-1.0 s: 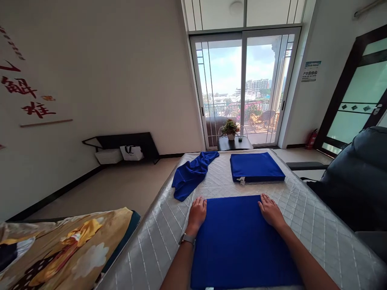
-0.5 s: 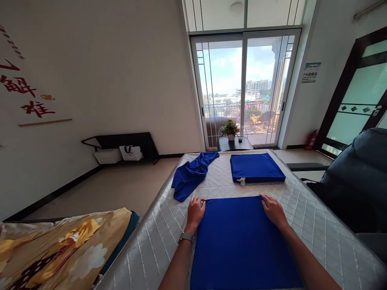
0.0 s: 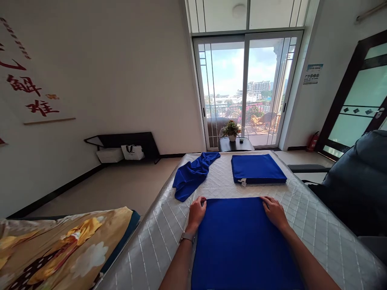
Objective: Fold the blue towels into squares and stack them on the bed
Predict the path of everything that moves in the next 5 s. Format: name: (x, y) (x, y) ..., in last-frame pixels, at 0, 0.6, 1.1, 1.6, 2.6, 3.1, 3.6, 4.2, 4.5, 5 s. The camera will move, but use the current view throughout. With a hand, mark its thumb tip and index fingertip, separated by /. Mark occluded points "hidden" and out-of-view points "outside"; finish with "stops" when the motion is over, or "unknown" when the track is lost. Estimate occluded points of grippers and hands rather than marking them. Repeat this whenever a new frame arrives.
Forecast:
blue towel: (243, 241) (243, 241) (243, 239) (242, 238) outside (270, 287) (266, 280) (245, 249) (244, 238) (243, 236)
left hand: (205, 201)/(207, 199) (206, 201)/(208, 200) (207, 199)/(206, 197) (204, 197)/(202, 195) (145, 259)/(138, 248) unknown
right hand: (264, 202)/(260, 197) (263, 198)/(264, 198) (267, 195)/(265, 195) (270, 192)/(265, 190) unknown

